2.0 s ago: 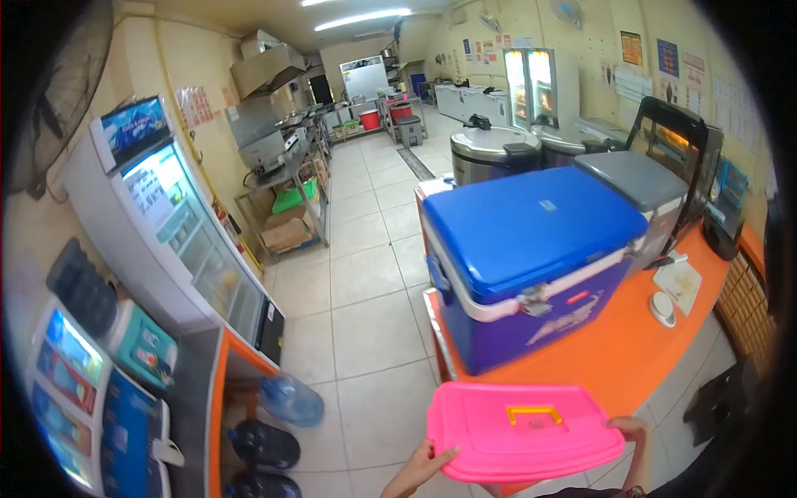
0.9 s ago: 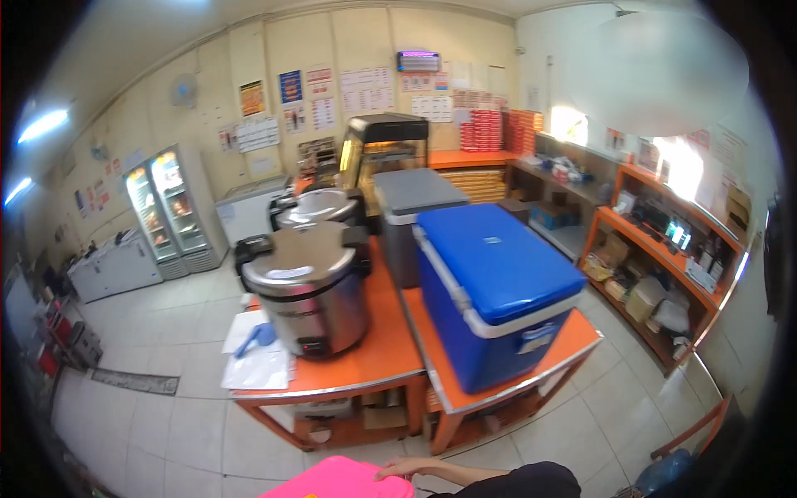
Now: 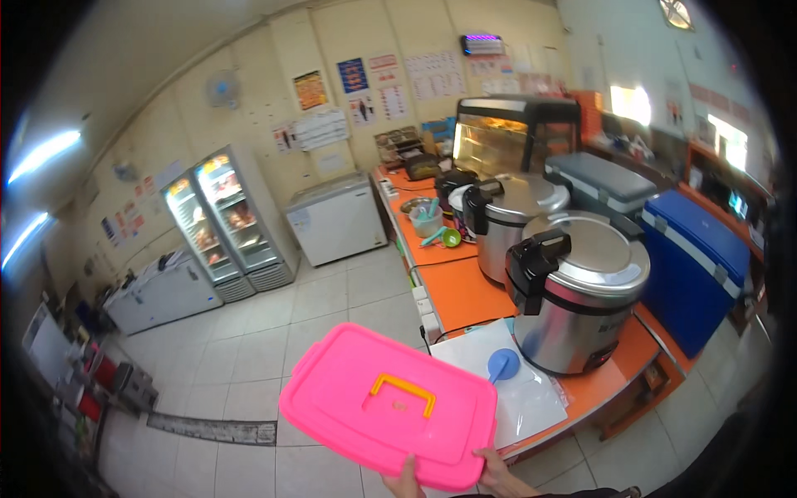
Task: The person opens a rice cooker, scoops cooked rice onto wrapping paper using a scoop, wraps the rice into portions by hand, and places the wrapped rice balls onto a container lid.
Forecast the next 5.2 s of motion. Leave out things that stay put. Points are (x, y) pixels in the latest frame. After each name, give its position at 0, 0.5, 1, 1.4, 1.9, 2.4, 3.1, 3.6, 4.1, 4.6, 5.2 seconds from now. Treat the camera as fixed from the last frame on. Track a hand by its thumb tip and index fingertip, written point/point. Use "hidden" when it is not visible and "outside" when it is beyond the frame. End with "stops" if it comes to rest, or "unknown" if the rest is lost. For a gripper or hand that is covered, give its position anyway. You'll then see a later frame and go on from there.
pink plastic container with yellow handle: (394, 406) (448, 297) (452, 282) stops
hinged rice cooker lid: (590, 253) (590, 253) (590, 253) (585, 245) (650, 175) (667, 178) (658, 180) stops
blue rice scoop: (502, 366) (502, 366) (502, 366) (502, 366) (502, 366) (502, 366) (512, 371) (590, 255) (567, 281) (552, 283) (510, 317)
left hand: (400, 453)/(373, 440) (431, 302)/(427, 296) (473, 275)/(467, 256) (537, 242)/(545, 252) (493, 219)/(497, 212) (457, 244)/(460, 252) (482, 363)/(493, 350) (525, 304)/(527, 305) (524, 310)/(525, 310) (525, 302)/(524, 303) (468, 344)/(480, 326)
right hand: (472, 450)/(469, 435) (481, 424)/(495, 418) (531, 391)/(535, 388) (560, 296)/(562, 274) (681, 134)/(686, 130) (700, 189)/(711, 179) (512, 395)/(532, 381) (602, 252)/(600, 239) (579, 285)/(584, 275) (565, 287)/(573, 287) (500, 339)/(512, 341)

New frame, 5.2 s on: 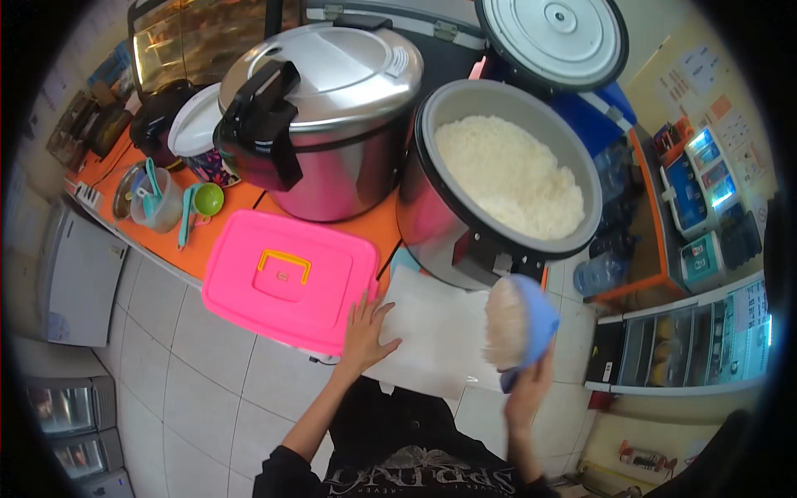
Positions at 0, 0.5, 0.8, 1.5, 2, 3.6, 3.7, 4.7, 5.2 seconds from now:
blue rice scoop: (528, 324) (422, 337) (494, 330) (513, 318) stops
rice portion in white wrapping paper: hidden hidden (425, 332) (421, 335) (422, 333) (419, 337) (424, 336) (418, 332) (440, 368)
left hand: (397, 335)/(389, 304) (408, 361)/(405, 307) (407, 370)/(404, 321) (411, 395)/(416, 382) (378, 326)/(379, 317) (412, 340)/(384, 325) (411, 335)/(385, 319) (398, 330)/(403, 320) (431, 369)/(434, 351)
right hand: (527, 351)/(524, 332) (418, 346)/(429, 333) (496, 332)/(511, 332) (444, 394)/(450, 390) (468, 345)/(471, 342) (448, 361)/(440, 353) (450, 361)/(444, 354) (431, 348)/(437, 339) (446, 344)/(436, 340)

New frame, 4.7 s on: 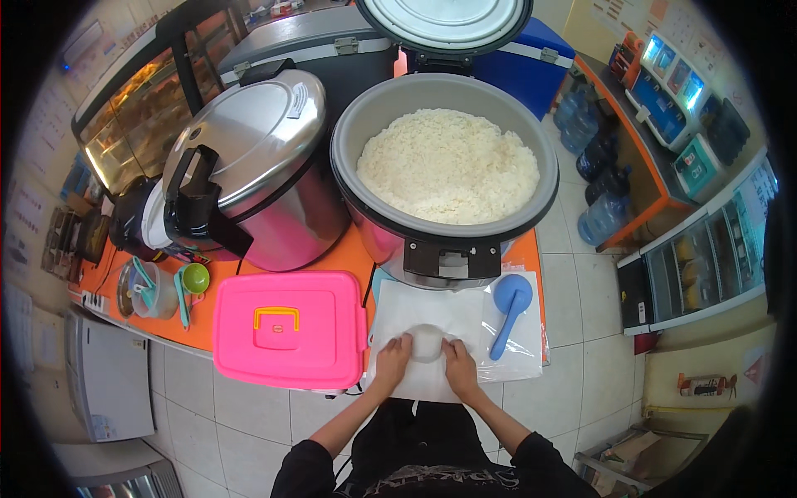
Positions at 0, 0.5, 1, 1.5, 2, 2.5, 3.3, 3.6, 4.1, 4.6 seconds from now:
blue rice scoop: (511, 304) (511, 304) (511, 304) (525, 298) (442, 107) (455, 164) (432, 195) (508, 265) (421, 350) (514, 305)
rice portion in white wrapping paper: (425, 342) (450, 374) (411, 360) (332, 292) stops
left hand: (405, 346)/(405, 335) (438, 378)/(438, 359) (387, 345)/(396, 336) (327, 283)/(313, 286) (471, 273)/(474, 280) (472, 277)/(478, 286) (465, 275)/(466, 281) (380, 318)/(363, 300) (412, 376)/(397, 322) (406, 404)/(413, 382)
right hand: (442, 354)/(446, 343) (447, 349)/(439, 346) (405, 372)/(420, 342) (536, 320)/(556, 295) (466, 107)/(450, 88) (471, 151)/(465, 144) (470, 190)/(468, 184) (526, 291)/(526, 271) (423, 359)/(426, 343) (509, 319)/(531, 303)

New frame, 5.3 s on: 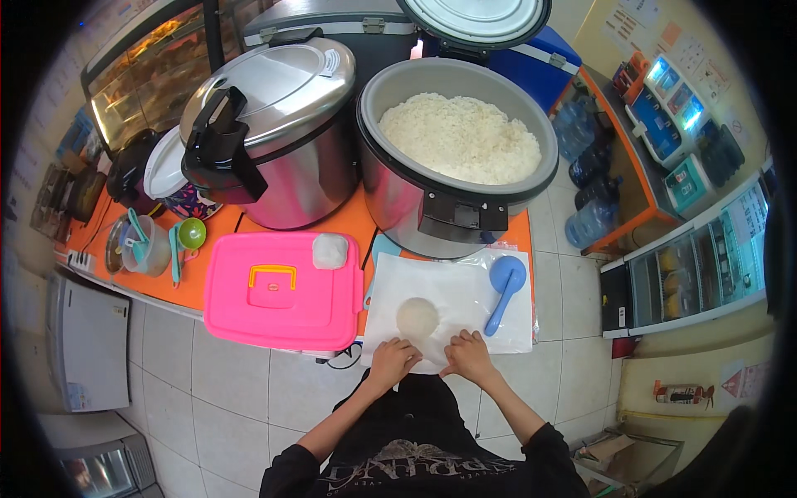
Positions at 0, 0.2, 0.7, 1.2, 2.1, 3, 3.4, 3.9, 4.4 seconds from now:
rice portion in white wrapping paper: (417, 319) (417, 319) (422, 318) (419, 319) (422, 317) (416, 316) (416, 311) (423, 333) (325, 284)
left hand: (420, 362)/(420, 351) (388, 339)/(390, 328) (384, 335)/(378, 337) (392, 312)/(380, 296) (399, 323)/(391, 311) (391, 316)/(395, 305) (402, 316)/(408, 303) (410, 325)/(412, 326) (312, 269)/(306, 281)
right hand: (442, 365)/(452, 359) (455, 356)/(458, 349) (468, 323)/(466, 320) (461, 313)/(459, 309) (448, 341)/(441, 335) (431, 327)/(433, 315) (412, 313)/(430, 300) (419, 331)/(427, 318) (500, 302)/(525, 279)

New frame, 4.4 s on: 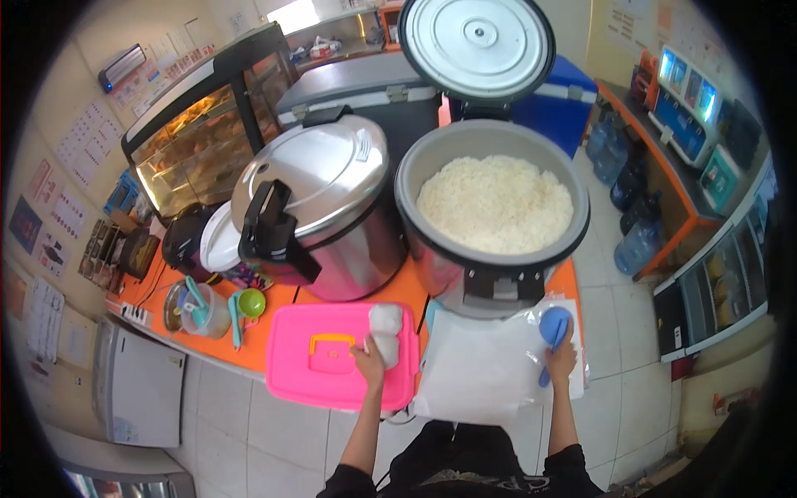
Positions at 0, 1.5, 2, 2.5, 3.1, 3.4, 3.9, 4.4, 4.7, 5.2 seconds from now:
blue rice scoop: (554, 331) (505, 241) (498, 224) (470, 371) (505, 355) (555, 327) stops
left hand: (372, 335)/(367, 345) (537, 306)/(540, 308) (522, 309)/(524, 310) (460, 392)/(452, 347) (464, 400)/(443, 355) (446, 425)/(457, 411) (473, 423)/(471, 415) (437, 381)/(435, 366) (446, 390)/(443, 383) (454, 371)/(443, 354)
right hand: (554, 351)/(577, 326) (524, 235)/(517, 216) (523, 228)/(520, 233) (494, 387)/(495, 369) (511, 358)/(528, 345) (518, 389)/(529, 368) (501, 421)/(507, 415) (516, 387)/(519, 386) (520, 377)/(517, 378) (508, 368)/(506, 363)

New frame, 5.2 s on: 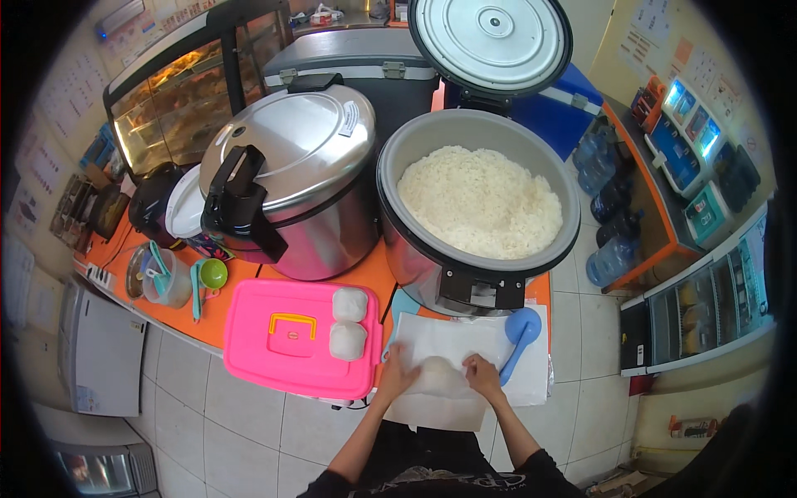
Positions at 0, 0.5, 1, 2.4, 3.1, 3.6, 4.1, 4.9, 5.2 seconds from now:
blue rice scoop: (522, 334) (522, 334) (522, 334) (522, 334) (522, 334) (552, 194) (499, 184) (468, 233) (507, 223)
rice portion in white wrapping paper: (436, 376) (433, 373) (429, 379) (444, 398) (345, 376) stops
left hand: (413, 366)/(403, 347) (437, 384)/(413, 372) (402, 391)/(409, 383) (442, 394)/(437, 378) (328, 368)/(326, 370) (393, 339)/(385, 336) (499, 311)/(505, 317) (499, 308)/(503, 312) (457, 314)/(448, 315)
right hand: (468, 367)/(466, 361) (467, 366)/(453, 360) (458, 396)/(456, 392) (453, 376)/(439, 382) (480, 361)/(504, 335) (591, 229)/(602, 203) (511, 175)/(514, 168) (492, 233)/(488, 220) (527, 244)/(517, 255)

